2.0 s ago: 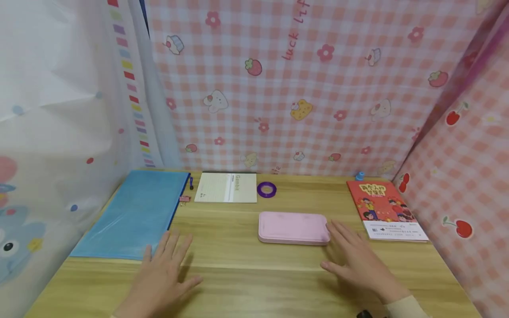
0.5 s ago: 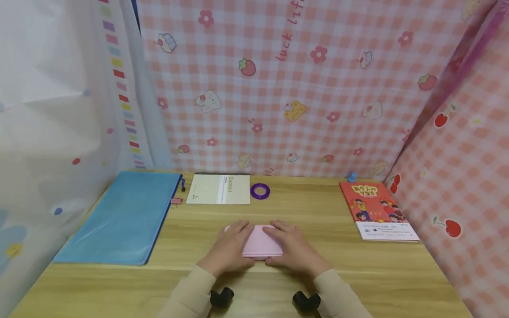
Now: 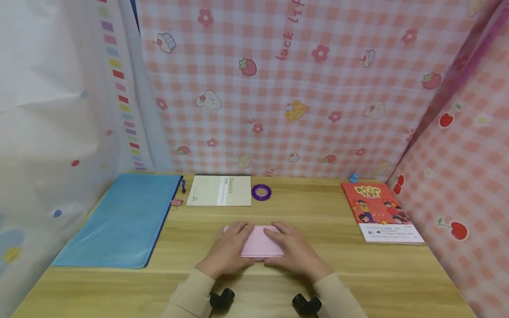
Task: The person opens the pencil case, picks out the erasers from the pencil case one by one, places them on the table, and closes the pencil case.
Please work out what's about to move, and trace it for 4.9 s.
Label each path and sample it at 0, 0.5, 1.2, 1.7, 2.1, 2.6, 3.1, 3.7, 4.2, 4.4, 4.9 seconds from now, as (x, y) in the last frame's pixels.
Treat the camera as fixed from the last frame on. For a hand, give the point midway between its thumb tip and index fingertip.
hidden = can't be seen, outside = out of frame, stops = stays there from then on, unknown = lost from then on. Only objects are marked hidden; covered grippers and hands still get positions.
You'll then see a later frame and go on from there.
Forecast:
left hand: (252, 238) (252, 238) (251, 239) (232, 237) (229, 234) (230, 235) (231, 236) (230, 236) (231, 236) (231, 236) (237, 234)
right hand: (263, 241) (262, 240) (263, 241) (285, 242) (288, 230) (290, 215) (291, 214) (292, 217) (291, 231) (291, 239) (290, 249)

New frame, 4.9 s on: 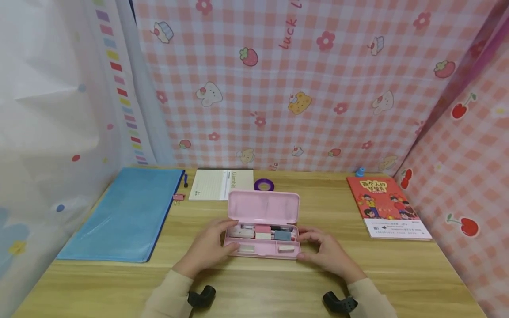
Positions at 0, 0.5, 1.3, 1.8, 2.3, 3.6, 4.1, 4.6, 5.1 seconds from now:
long white eraser: (243, 234) (245, 234) (246, 233) (244, 231) (236, 223) (193, 220) stops
left hand: (239, 229) (245, 229) (246, 230) (245, 227) (237, 219) (198, 215) (199, 218) (203, 209) (240, 221)

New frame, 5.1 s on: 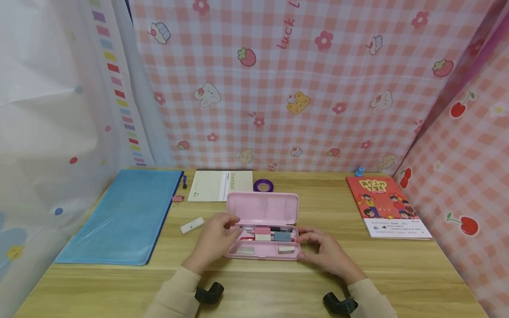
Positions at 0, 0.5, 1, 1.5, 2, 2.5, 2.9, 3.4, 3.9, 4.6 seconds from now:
pink eraser: (262, 231) (262, 231) (262, 230) (264, 231) (262, 229) (251, 222) (226, 220) (209, 231) (207, 235) (208, 235)
left hand: (240, 222) (253, 229) (256, 232) (257, 227) (256, 224) (244, 217) (219, 215) (205, 224) (204, 228) (204, 228)

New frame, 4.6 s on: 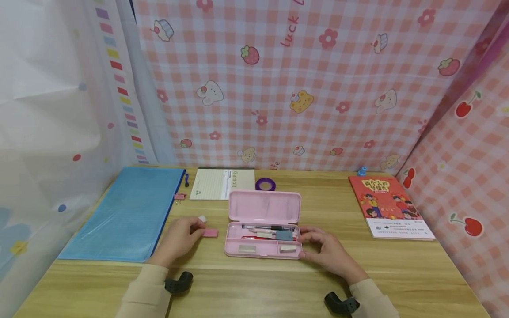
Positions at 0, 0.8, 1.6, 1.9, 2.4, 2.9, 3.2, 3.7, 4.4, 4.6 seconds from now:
small white eraser: (264, 235) (264, 235) (264, 235) (264, 235) (264, 235) (264, 235) (266, 236) (267, 233) (237, 230) (212, 233)
left hand: (206, 226) (208, 228) (215, 223) (235, 225) (257, 229) (259, 229) (260, 230) (260, 229) (232, 227) (210, 229)

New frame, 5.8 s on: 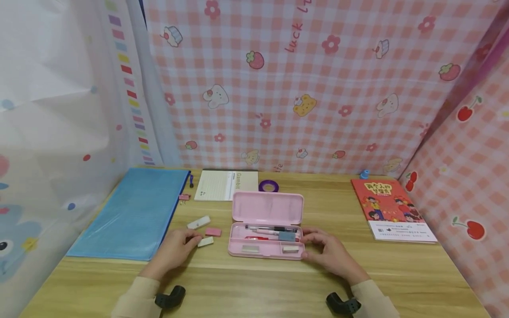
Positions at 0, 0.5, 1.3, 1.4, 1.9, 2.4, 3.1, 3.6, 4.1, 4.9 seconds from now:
left hand: (203, 234) (204, 236) (203, 238) (203, 238) (203, 238) (215, 231) (275, 231) (281, 232) stops

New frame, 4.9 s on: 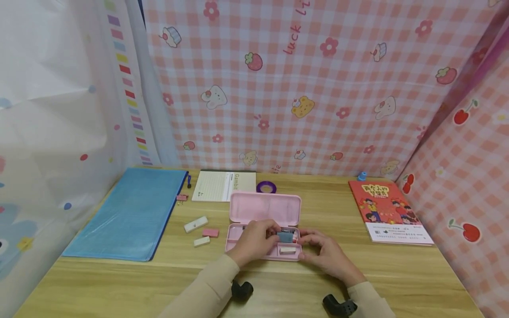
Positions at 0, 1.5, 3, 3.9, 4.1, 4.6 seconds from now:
blue eraser: (285, 238) (203, 247) (194, 252) stops
left hand: (278, 231) (199, 240) (192, 244) (193, 248) (193, 247) (196, 238)

